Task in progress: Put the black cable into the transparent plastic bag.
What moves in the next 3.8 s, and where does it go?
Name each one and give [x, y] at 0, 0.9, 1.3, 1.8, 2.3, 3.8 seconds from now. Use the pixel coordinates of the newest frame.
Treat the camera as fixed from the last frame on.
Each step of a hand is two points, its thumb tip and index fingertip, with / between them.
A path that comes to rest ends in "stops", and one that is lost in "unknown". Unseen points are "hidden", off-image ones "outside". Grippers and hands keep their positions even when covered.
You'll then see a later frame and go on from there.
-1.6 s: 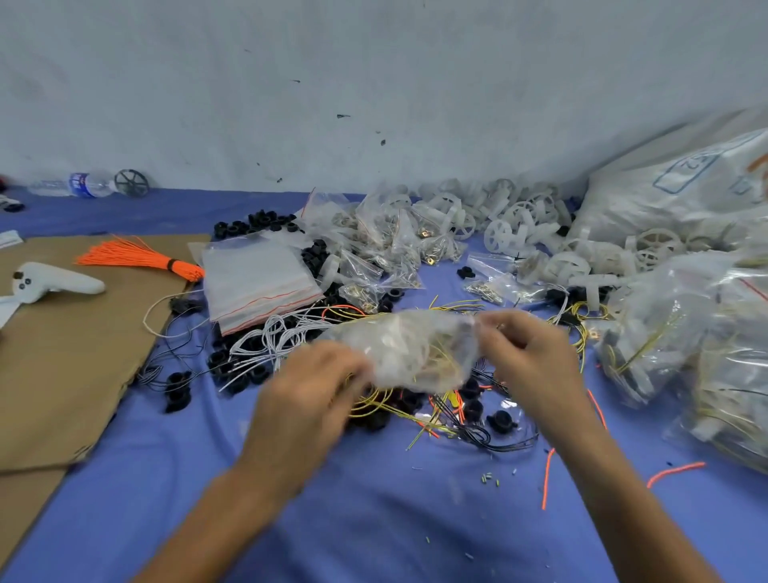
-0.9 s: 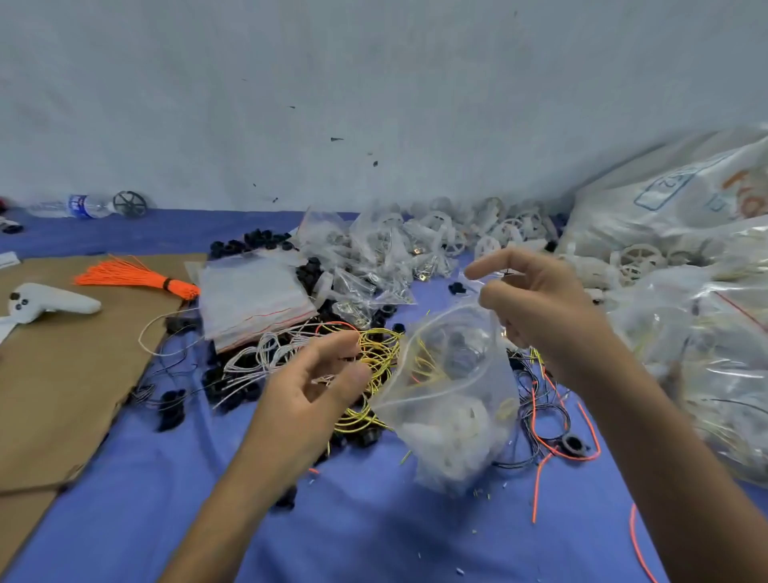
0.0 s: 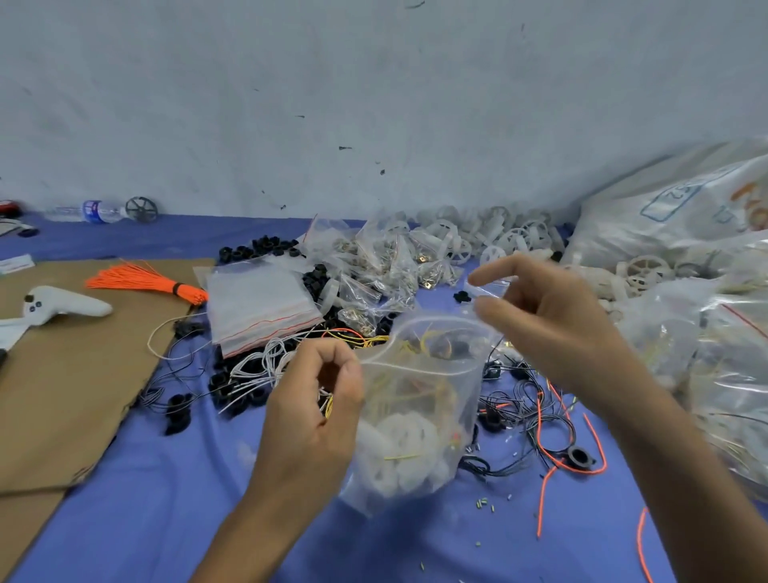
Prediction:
clear zip bag filled with parts: [410, 411] [383, 434] [381, 432] [380, 430] stops
left hand: [355, 364]/[360, 374] [353, 372]/[357, 367] [351, 377]/[349, 373] [345, 382]/[344, 384] [330, 382]/[334, 383] [355, 386]/[357, 385]
right hand: [480, 301]/[470, 285] [362, 369]/[366, 370] [372, 369]/[378, 367] [383, 366]/[387, 368] [421, 363]/[425, 364] [438, 362]/[443, 368]

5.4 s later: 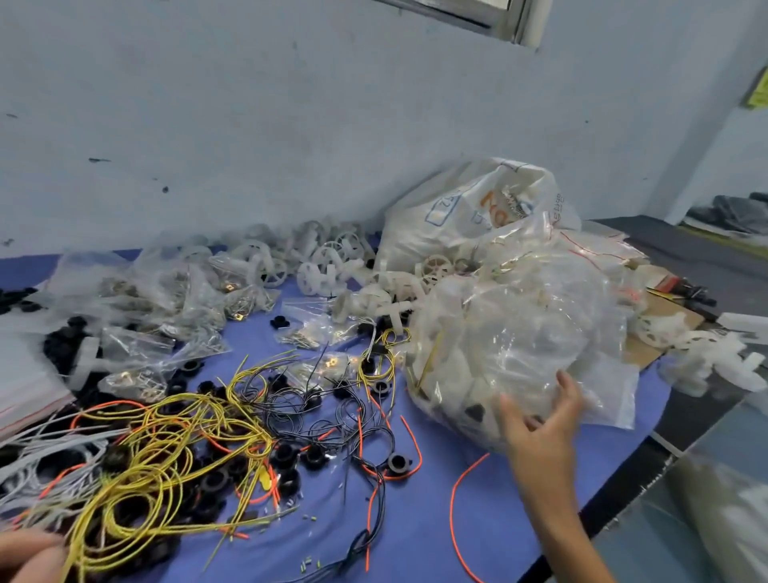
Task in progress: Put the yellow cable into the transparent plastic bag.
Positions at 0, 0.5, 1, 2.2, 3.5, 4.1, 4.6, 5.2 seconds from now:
transparent zip bag with red strip: [24, 379] [24, 379] [24, 379] [79, 411] [143, 465] [60, 449] [83, 461] [102, 457]

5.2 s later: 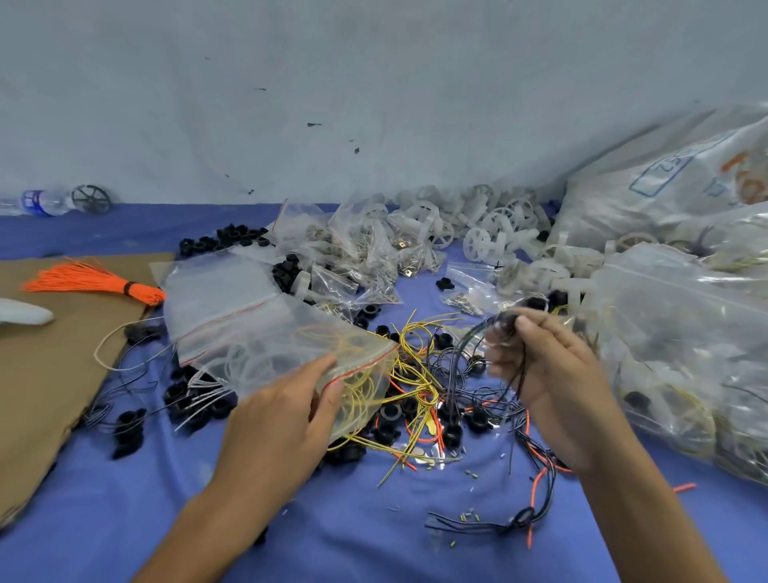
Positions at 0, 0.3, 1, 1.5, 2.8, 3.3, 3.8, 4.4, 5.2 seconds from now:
transparent zip bag with red strip: [314, 367] [316, 366] [326, 386] [129, 266] [292, 321] [329, 396] [326, 390] [333, 405] [337, 405]
coiled black cable: [482, 355] [378, 444] hidden hidden [271, 344] hidden hidden hidden hidden
coiled white cable: hidden hidden [237, 365] [237, 365] [401, 335] hidden hidden hidden hidden
coiled yellow cable: hidden hidden hidden hidden [394, 375] [394, 375] [394, 375] [414, 396] [508, 315]
left hand: [344, 386]/[341, 357] [359, 403]/[362, 369] [341, 405]/[358, 362] outside/[35, 159] [253, 283]/[270, 263] [380, 428]/[398, 393] [337, 417]/[358, 377] [311, 397]/[328, 360] [320, 394]/[338, 365]
right hand: [515, 323]/[500, 320] [375, 407]/[357, 396] [341, 413]/[332, 426] [341, 330]/[321, 321] [434, 339]/[425, 335] [407, 422]/[385, 429] [313, 453]/[306, 443] [416, 398]/[427, 399] [546, 321]/[534, 328]

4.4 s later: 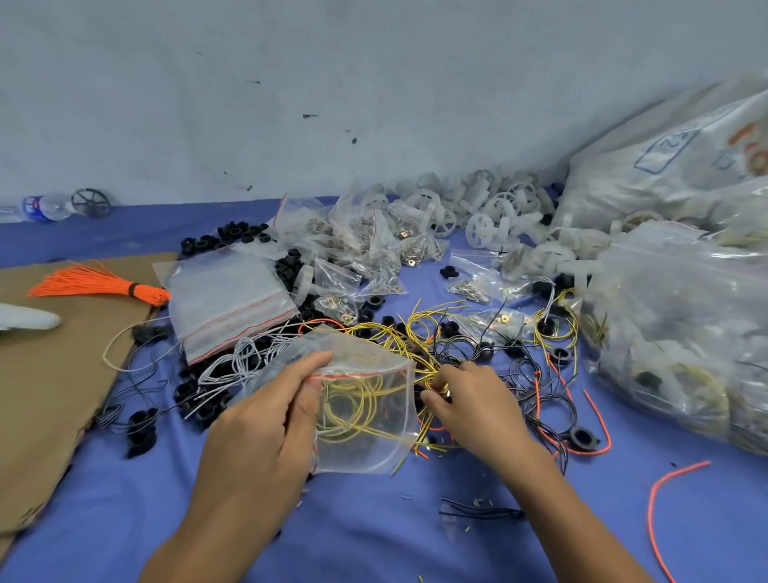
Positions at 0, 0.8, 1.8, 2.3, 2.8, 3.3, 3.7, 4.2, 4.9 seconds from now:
transparent zip bag with red strip: [342, 397] [346, 396] [329, 388] [335, 385] [343, 399] [341, 398] [323, 380] [330, 395] [329, 396]
coiled yellow cable: [422, 385] [515, 299] [359, 404] [323, 376] [311, 388] [309, 387] [298, 381] stops
small packet of brass hardware: [496, 325] [496, 325] [496, 325] [496, 325] [496, 325] [496, 325] [496, 325] [502, 301] [511, 269]
left hand: [320, 389]/[335, 352] [329, 386]/[345, 357] [375, 427]/[395, 402] [357, 410]/[374, 379] [344, 386]/[360, 358] [343, 384]/[357, 364] [339, 399]/[355, 363] [332, 395]/[352, 363] [336, 399]/[358, 367]
right hand: [424, 387]/[435, 388] [554, 304]/[542, 312] [395, 407]/[405, 465] [402, 415]/[384, 410] [460, 382]/[459, 386] [471, 383]/[467, 393] [339, 398]/[336, 414] [430, 353]/[416, 359] [549, 274]/[554, 249]

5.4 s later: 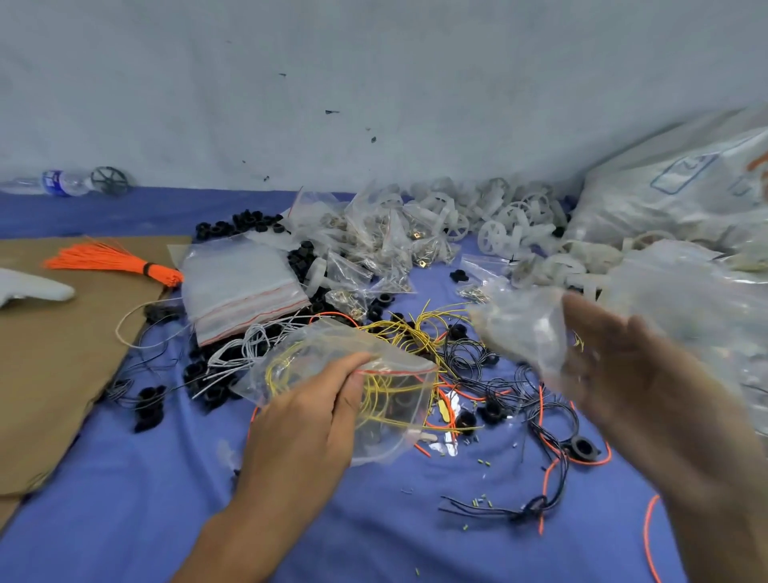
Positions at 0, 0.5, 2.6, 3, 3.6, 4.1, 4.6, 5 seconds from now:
transparent zip bag with red strip: [348, 387] [332, 382] hidden hidden [347, 392] [324, 387] [316, 379] [315, 376]
coiled yellow cable: [318, 370] [308, 382] hidden hidden [302, 365] [298, 372] [291, 379] [283, 372]
small packet of brass hardware: [522, 327] [380, 437] hidden hidden hidden hidden hidden hidden
white plastic wheel with shaft: [494, 238] [494, 238] hidden hidden [365, 387] [315, 383] [322, 381] [303, 377]
white plastic wheel with shaft: hidden hidden hidden hidden [497, 401] [398, 422] [363, 388] [346, 380]
left hand: [360, 375]/[372, 351] [387, 407]/[399, 375] unknown
right hand: [610, 319]/[539, 305] [389, 409]/[367, 399] unknown

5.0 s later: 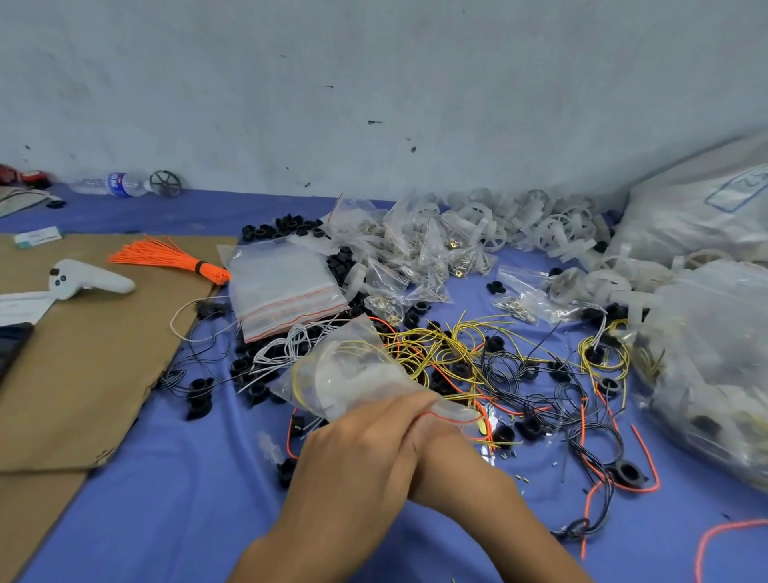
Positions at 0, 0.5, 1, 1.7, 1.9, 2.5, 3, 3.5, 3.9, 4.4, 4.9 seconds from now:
transparent zip bag with red strip: [366, 379] [378, 421] [391, 357] [438, 425] [440, 431] [434, 443] [434, 445] [436, 456] [427, 440] [442, 461] [442, 472]
coiled yellow cable: [336, 373] [342, 386] [398, 362] [425, 411] [420, 403] [408, 413] [407, 415] [406, 417] [401, 406] [456, 441] [456, 452]
white plastic wheel with shaft: [348, 379] [337, 404] [352, 392] [420, 481] [420, 481] [414, 484] [414, 486] [413, 493] [407, 487] [412, 510] [416, 514]
white plastic wheel with shaft: [386, 385] [384, 400] [385, 383] [461, 490] [461, 488] [456, 493] [456, 495] [455, 500] [451, 489] [452, 502] [456, 503]
left hand: [427, 424]/[438, 396] [370, 515]/[380, 484] [335, 349]/[332, 347] [355, 336]/[361, 331] [358, 337]/[363, 334] [355, 344]/[364, 345] [360, 351]/[370, 348] [383, 359]/[381, 345] [352, 357]/[354, 347] [482, 359]/[469, 329] [481, 361]/[478, 361]
right hand: [452, 453]/[434, 450] [465, 451]/[475, 407] [473, 315]/[449, 304] [529, 315]/[509, 310] [494, 291]/[480, 274] [370, 350]/[381, 345] [384, 354]/[401, 350] [404, 364]/[407, 354] [516, 348]/[509, 344] [490, 353]/[499, 354] [488, 362]/[486, 363]

